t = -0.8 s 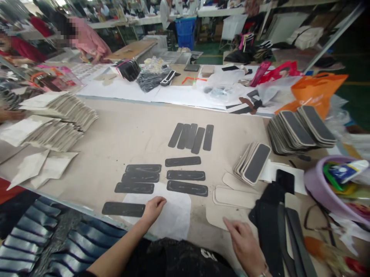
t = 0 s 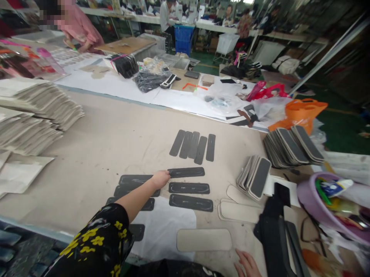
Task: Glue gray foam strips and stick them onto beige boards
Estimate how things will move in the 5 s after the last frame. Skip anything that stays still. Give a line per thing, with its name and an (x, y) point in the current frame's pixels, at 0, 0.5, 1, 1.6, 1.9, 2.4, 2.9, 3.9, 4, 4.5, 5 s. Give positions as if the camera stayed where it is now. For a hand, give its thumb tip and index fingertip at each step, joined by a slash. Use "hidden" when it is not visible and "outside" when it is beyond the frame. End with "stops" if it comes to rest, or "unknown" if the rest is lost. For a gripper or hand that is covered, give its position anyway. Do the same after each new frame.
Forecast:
beige board: (203, 239) (205, 243) outside stops
gray foam strip: (186, 172) (191, 176) (223, 248) (214, 264) (209, 248) (206, 241) stops
left hand: (166, 179)/(167, 180) (174, 178)/(173, 179) (182, 250)/(184, 254) (189, 263)/(181, 256) (185, 244)/(179, 239) (181, 235)/(178, 233) stops

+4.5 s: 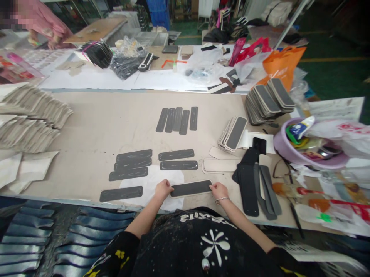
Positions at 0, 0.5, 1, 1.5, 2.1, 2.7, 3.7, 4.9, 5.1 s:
beige board: (191, 192) (191, 192) (191, 192) (190, 192) (188, 191) (192, 193) (200, 189) (196, 192) (204, 192)
left hand: (172, 190)/(169, 187) (172, 189)/(169, 186) (169, 191)/(168, 188) (170, 193)/(172, 192) (172, 199)/(175, 197) (173, 199)/(176, 198) (174, 198)/(176, 198) (184, 202)/(183, 187) (184, 202)/(184, 187)
right hand: (210, 184)/(213, 189) (210, 185)/(213, 189) (211, 186)/(213, 189) (211, 186)/(213, 189) (211, 186)/(213, 189) (210, 185)/(213, 188) (188, 206)/(185, 191) (201, 198)/(202, 183) (211, 192)/(213, 179)

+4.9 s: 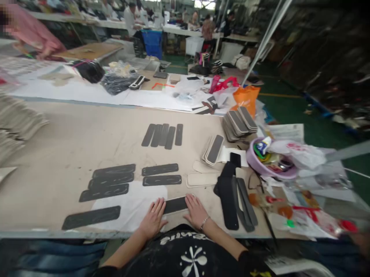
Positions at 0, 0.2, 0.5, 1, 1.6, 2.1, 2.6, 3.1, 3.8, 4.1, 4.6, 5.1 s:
beige board: (176, 206) (180, 205) (179, 206) (180, 207) (175, 215) (173, 207) (176, 209) (177, 208) (177, 208) (173, 206) (174, 211) (174, 211)
gray foam strip: (114, 169) (114, 169) (114, 169) (114, 169) (114, 169) (114, 169) (114, 169) (113, 170) (119, 149) (127, 146) (161, 187) (168, 201)
left hand: (167, 221)/(167, 204) (167, 220)/(167, 204) (166, 220)/(167, 204) (162, 203)/(169, 207) (165, 223)/(166, 217) (161, 211)/(158, 213) (139, 192)/(137, 197) (134, 168)/(133, 170) (118, 151)/(119, 152) (110, 148)/(111, 148) (139, 192)/(140, 188) (141, 212)/(144, 211)
right hand: (185, 215)/(186, 198) (194, 208)/(196, 193) (225, 203)/(234, 195) (225, 205)/(223, 200) (198, 219)/(186, 202) (191, 208)/(183, 201) (191, 210)/(189, 197) (194, 211)/(195, 200) (195, 208)/(195, 200) (188, 190)/(188, 188) (185, 189)/(183, 193) (192, 200)/(193, 204)

